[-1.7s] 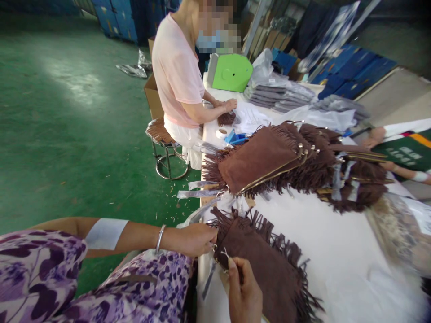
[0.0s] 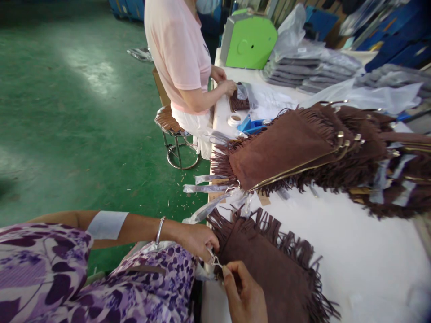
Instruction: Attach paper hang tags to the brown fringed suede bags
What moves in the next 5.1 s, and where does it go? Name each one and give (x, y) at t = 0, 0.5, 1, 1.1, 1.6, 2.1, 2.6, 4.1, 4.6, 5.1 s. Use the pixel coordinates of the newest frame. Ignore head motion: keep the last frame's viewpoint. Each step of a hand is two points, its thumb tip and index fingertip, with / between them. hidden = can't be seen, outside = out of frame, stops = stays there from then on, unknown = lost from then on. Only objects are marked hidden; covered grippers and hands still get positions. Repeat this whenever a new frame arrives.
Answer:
brown fringed suede bag: (269, 271) (269, 270) (266, 268) (266, 268) (265, 264) (266, 265) hidden (261, 285) (257, 290) (257, 279)
left hand: (210, 265)/(214, 259) (209, 263)/(217, 258) (207, 263)/(216, 253) (206, 262)/(218, 250) (213, 251)/(209, 258) (212, 264)/(207, 267) unknown
right hand: (227, 267)/(225, 280) (227, 264)/(225, 277) (228, 264)/(226, 276) (227, 265)/(225, 278) (219, 270)/(221, 278) (223, 267)/(221, 277) (220, 270)/(217, 273) (213, 306)/(211, 295) unknown

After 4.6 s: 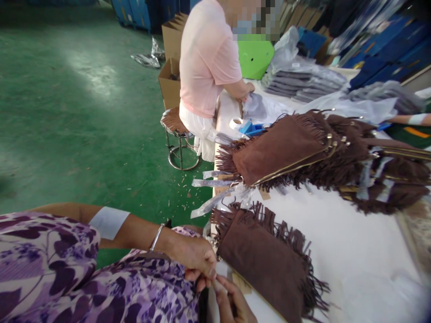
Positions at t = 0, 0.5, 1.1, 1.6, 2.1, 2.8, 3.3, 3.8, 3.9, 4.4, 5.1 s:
brown fringed suede bag: (264, 262) (263, 254) (263, 251) (260, 247) (262, 246) (265, 247) (265, 248) (273, 244) (274, 241) (277, 241) (278, 246)
brown paper hang tag with string: (241, 284) hidden hidden hidden hidden hidden hidden (254, 261) (247, 256) (237, 249) (238, 240)
left hand: (216, 285)/(207, 285) (210, 283)/(205, 266) (208, 247)/(210, 240) (203, 244)/(210, 238) (206, 246)/(211, 241) (213, 247)/(215, 250) (213, 234)/(215, 237) (237, 221)/(238, 223) (237, 210)/(238, 214) (246, 202)/(248, 205) (243, 222)/(240, 223)

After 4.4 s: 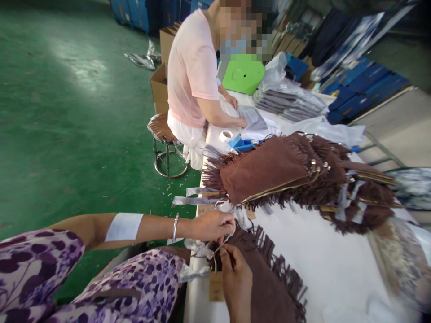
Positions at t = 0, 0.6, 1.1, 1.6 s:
brown fringed suede bag: (259, 278) (260, 282) (260, 293) (254, 268)
brown paper hang tag with string: (216, 286) (218, 272) (215, 275) hidden
left hand: (229, 227)/(231, 230) (225, 251)/(222, 251) (219, 251)/(230, 257) (220, 290)/(225, 288)
right hand: (225, 250)/(221, 249) (234, 261)/(232, 260) (225, 280)/(223, 271) (228, 248)/(222, 243)

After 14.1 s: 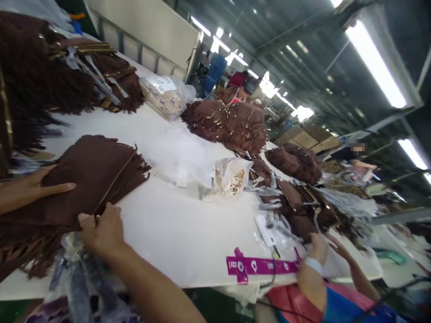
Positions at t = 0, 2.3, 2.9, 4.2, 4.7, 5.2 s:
stack of brown fringed bags: (81, 184) (94, 174) (94, 174) (94, 174) (94, 174) (80, 178)
brown paper hang tag with string: hidden hidden (129, 222) (99, 248) hidden hidden

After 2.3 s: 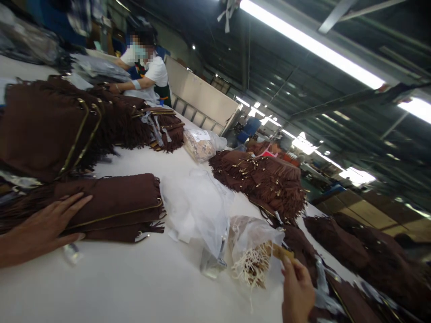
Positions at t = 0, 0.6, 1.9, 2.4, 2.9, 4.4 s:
stack of brown fringed bags: (108, 206) (108, 206) (108, 206) (108, 206) (91, 206) (84, 214)
brown paper hang tag with string: hidden (93, 284) (48, 307) hidden hidden hidden

